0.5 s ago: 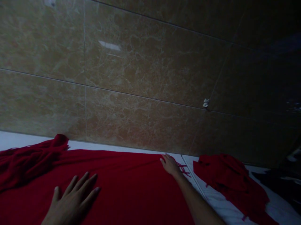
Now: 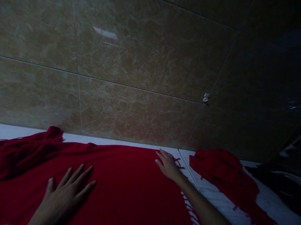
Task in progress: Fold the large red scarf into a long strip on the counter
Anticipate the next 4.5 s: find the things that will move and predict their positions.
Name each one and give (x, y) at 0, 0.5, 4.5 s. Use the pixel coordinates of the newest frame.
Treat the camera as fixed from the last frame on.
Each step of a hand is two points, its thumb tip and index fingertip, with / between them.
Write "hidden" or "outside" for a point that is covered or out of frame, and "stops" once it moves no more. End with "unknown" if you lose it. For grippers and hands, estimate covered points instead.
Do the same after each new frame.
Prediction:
large red fringed scarf: (103, 182) (105, 180) (107, 168)
right hand: (158, 160)/(158, 153) (175, 150)/(172, 149) (160, 177)/(164, 168)

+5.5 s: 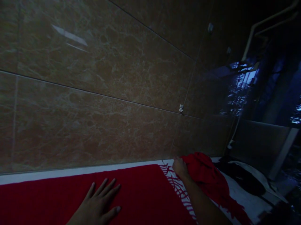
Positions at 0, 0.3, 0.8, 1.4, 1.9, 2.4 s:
large red fringed scarf: (92, 200) (93, 200) (92, 203) (89, 210) outside outside
right hand: (176, 162)/(171, 160) (166, 167)/(160, 164) (167, 169)/(163, 167) (174, 173)/(167, 173) (174, 175)/(167, 174) (175, 181)/(167, 178)

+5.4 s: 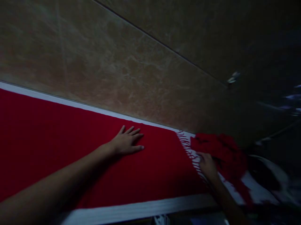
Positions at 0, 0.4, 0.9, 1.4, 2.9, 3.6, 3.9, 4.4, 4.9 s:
large red fringed scarf: (99, 159) (114, 156) (114, 155) (115, 156) (116, 155) (118, 156) stops

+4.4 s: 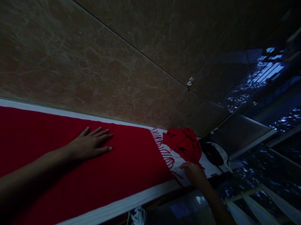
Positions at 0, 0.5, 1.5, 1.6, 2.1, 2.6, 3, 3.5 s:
large red fringed scarf: (75, 162) (76, 163) (87, 161) (87, 162) (74, 164) (7, 172) outside outside
left hand: (111, 148)/(112, 135) (110, 148)/(112, 135) (111, 148)/(109, 135) (110, 148)/(109, 135) (110, 147)/(112, 135) (111, 151)/(114, 136) (77, 146)/(76, 128) unknown
right hand: (186, 170)/(177, 169) (183, 173)/(175, 175) (185, 174)/(176, 169) (186, 175)/(176, 171) (188, 174)/(179, 166) (149, 190)/(143, 176) (144, 199)/(143, 176) (146, 190)/(144, 171)

